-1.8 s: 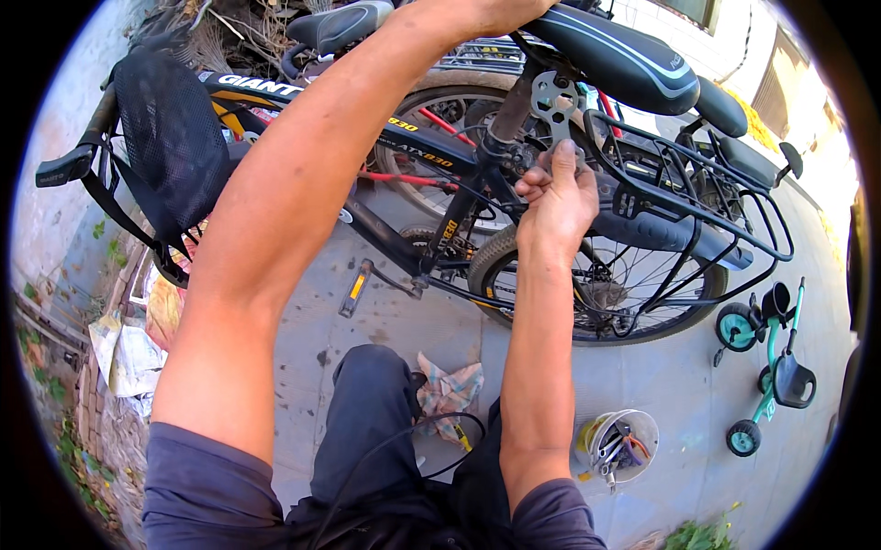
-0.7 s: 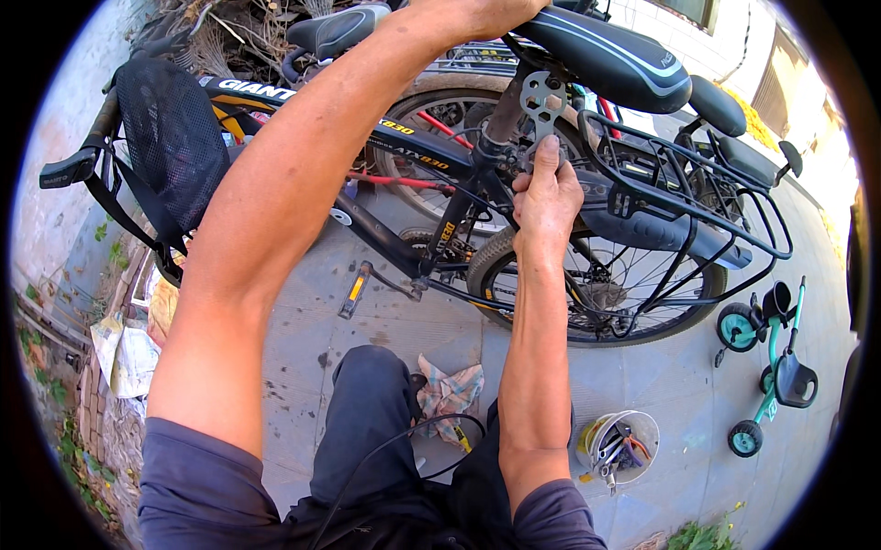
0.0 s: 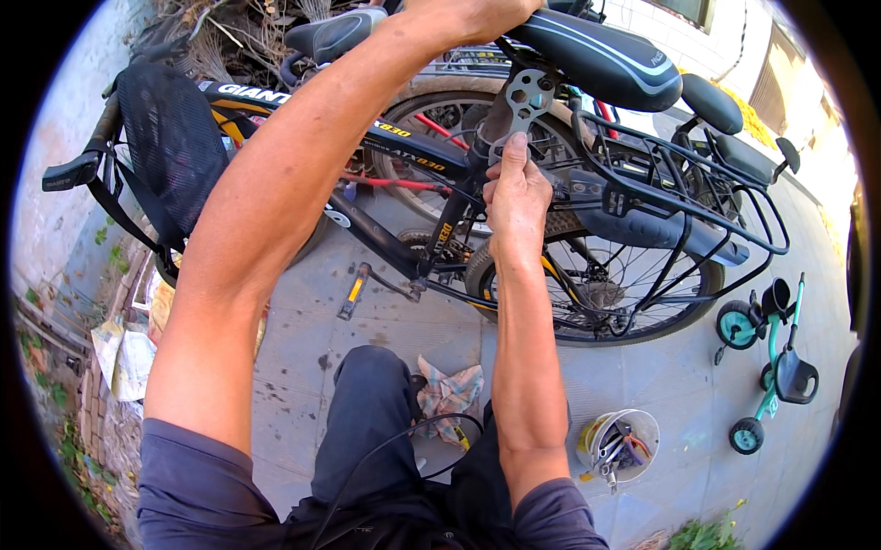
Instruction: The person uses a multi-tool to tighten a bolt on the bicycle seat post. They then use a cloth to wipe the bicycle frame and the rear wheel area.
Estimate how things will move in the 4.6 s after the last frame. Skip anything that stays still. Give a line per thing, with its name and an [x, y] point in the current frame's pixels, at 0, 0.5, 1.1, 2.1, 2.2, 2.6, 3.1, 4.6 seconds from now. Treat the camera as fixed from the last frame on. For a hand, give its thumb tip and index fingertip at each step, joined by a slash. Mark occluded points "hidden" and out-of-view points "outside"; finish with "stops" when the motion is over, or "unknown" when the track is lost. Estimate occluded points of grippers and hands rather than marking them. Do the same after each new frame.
flat metal multi-hole wrench: [520, 121] [521, 123] [531, 137] [552, 145] [552, 144] [559, 133] [554, 129] [517, 125]
right hand: [518, 133]/[492, 173] [488, 143]/[512, 178] [508, 156]/[541, 154] [551, 155]/[519, 164] [551, 152]/[520, 163] [565, 142]/[549, 158] [562, 141]/[545, 150] [521, 128]/[485, 145]

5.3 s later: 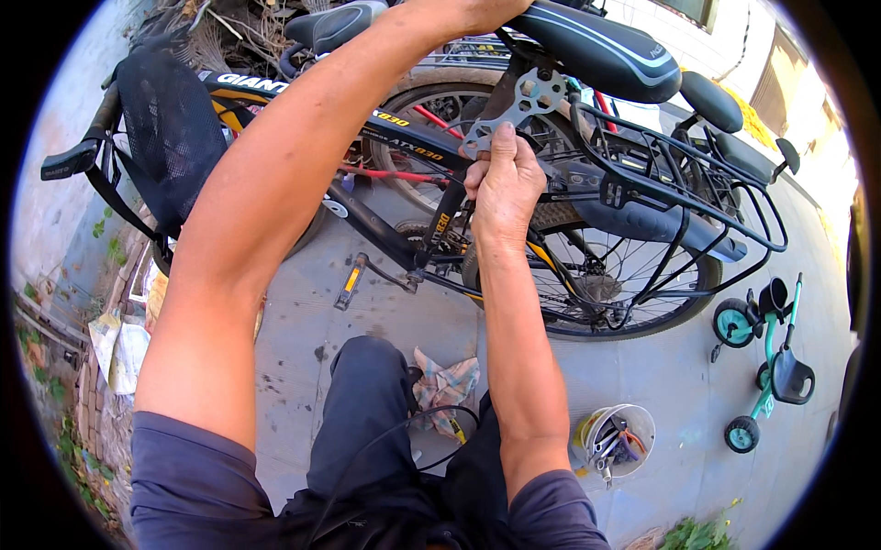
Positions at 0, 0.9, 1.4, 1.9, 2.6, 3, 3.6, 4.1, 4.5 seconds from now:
flat metal multi-hole wrench: [511, 117] [537, 157] [535, 143] [550, 132] [526, 122] [535, 120] [538, 119] [518, 113] [512, 111]
right hand: [508, 127]/[484, 142] [551, 163]/[523, 158] [538, 156]/[531, 146] [541, 150]/[559, 140] [511, 136]/[530, 132] [522, 132]/[532, 128] [536, 122]/[533, 128] [515, 114]/[490, 136] [515, 106]/[484, 131]

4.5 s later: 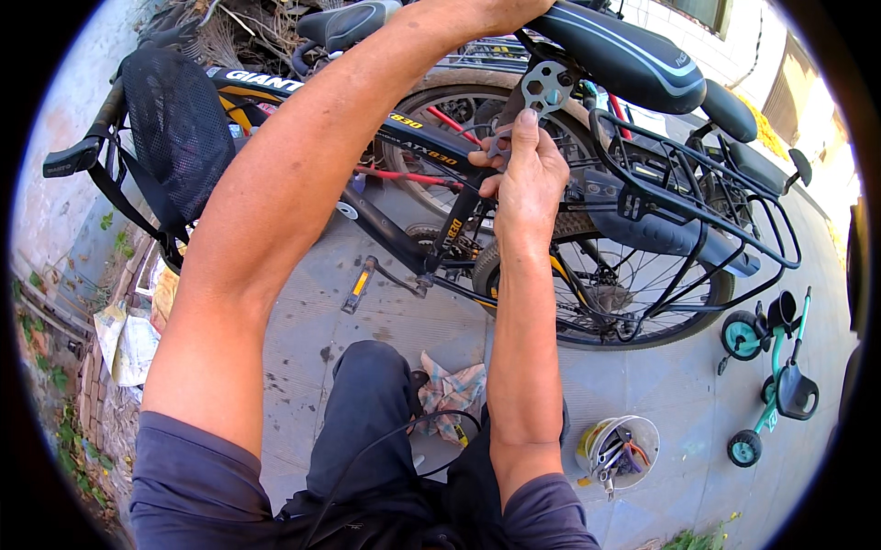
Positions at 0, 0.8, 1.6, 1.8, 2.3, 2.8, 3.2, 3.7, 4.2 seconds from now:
flat metal multi-hole wrench: [529, 114] [516, 104] [529, 112] [549, 134] [565, 143] [559, 132] [561, 133] [562, 135] [548, 130]
right hand: [532, 110]/[499, 135] [519, 98]/[477, 121] [508, 128]/[501, 120] [530, 140]/[511, 131] [565, 136]/[527, 150] [559, 126]/[535, 143] [562, 137]/[542, 142] [564, 142]/[543, 146] [546, 136]/[522, 138]

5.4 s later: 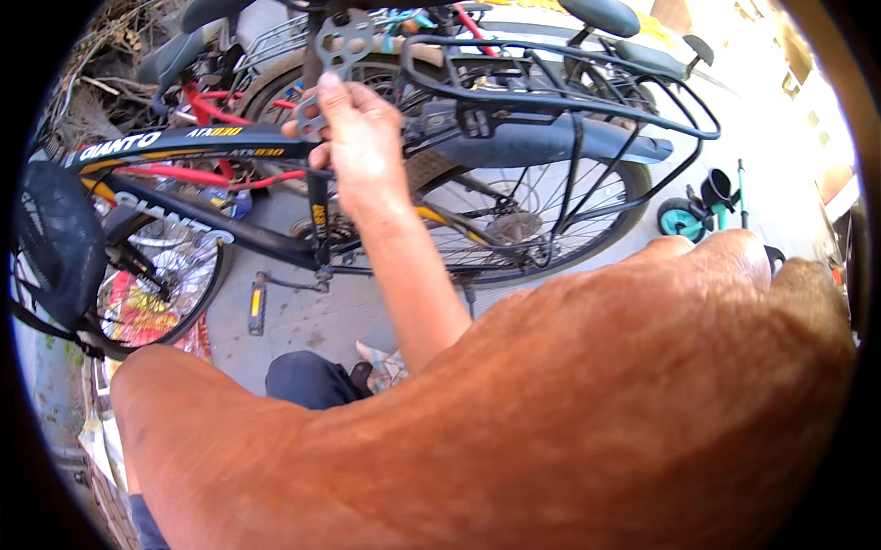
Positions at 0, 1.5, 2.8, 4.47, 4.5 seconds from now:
flat metal multi-hole wrench: [330, 74] [359, 76] [333, 76] [301, 72] [309, 69]
left hand: [539, 385]/[536, 372] outside outside outside outside
right hand: [328, 75]/[309, 98] [351, 79]/[338, 100] [329, 76]/[316, 85] [296, 71]/[282, 90] [296, 73]/[281, 92]

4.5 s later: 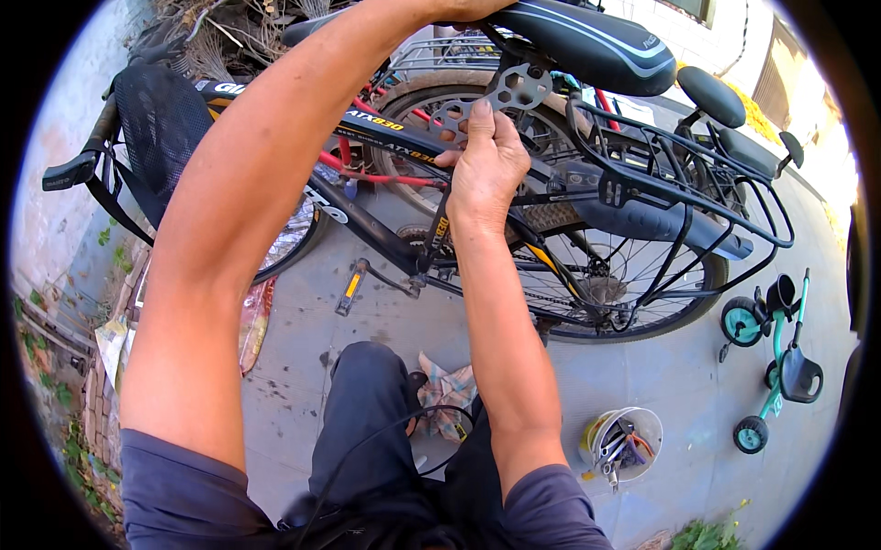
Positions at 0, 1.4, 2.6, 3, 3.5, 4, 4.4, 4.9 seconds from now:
flat metal multi-hole wrench: [491, 103] [537, 151] [540, 132] [537, 124] [538, 125] [518, 122] [503, 115] [494, 102]
left hand: outside outside/[493, 4] outside/[508, 4] outside/[499, 2] outside/[492, 0] outside outside outside/[483, 2]
right hand: [481, 102]/[460, 112] [556, 148]/[525, 148] [536, 140]/[543, 131] [537, 131]/[541, 127] [547, 128]/[543, 127] [528, 129]/[508, 139] [510, 117]/[482, 134] [503, 103]/[461, 120]

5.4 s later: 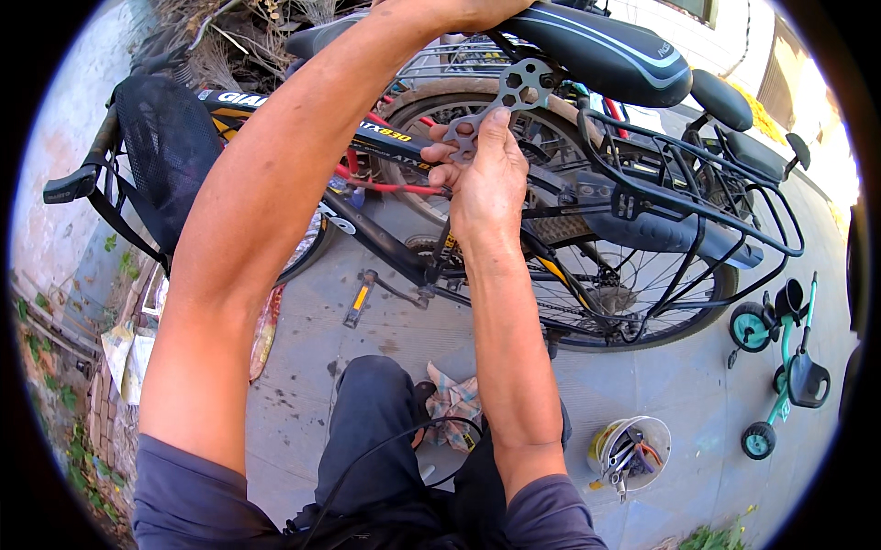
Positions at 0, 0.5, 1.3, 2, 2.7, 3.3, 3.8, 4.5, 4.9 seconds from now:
flat metal multi-hole wrench: [496, 109] [487, 105] [442, 112] [544, 149] [551, 142] [546, 134] stops
right hand: [506, 108]/[461, 128] [497, 98]/[451, 111] [409, 134]/[417, 138] [530, 147]/[508, 137] [554, 134]/[525, 156] [550, 125]/[530, 147] [562, 129]/[534, 147] [561, 126]/[531, 146] [555, 126]/[521, 158]

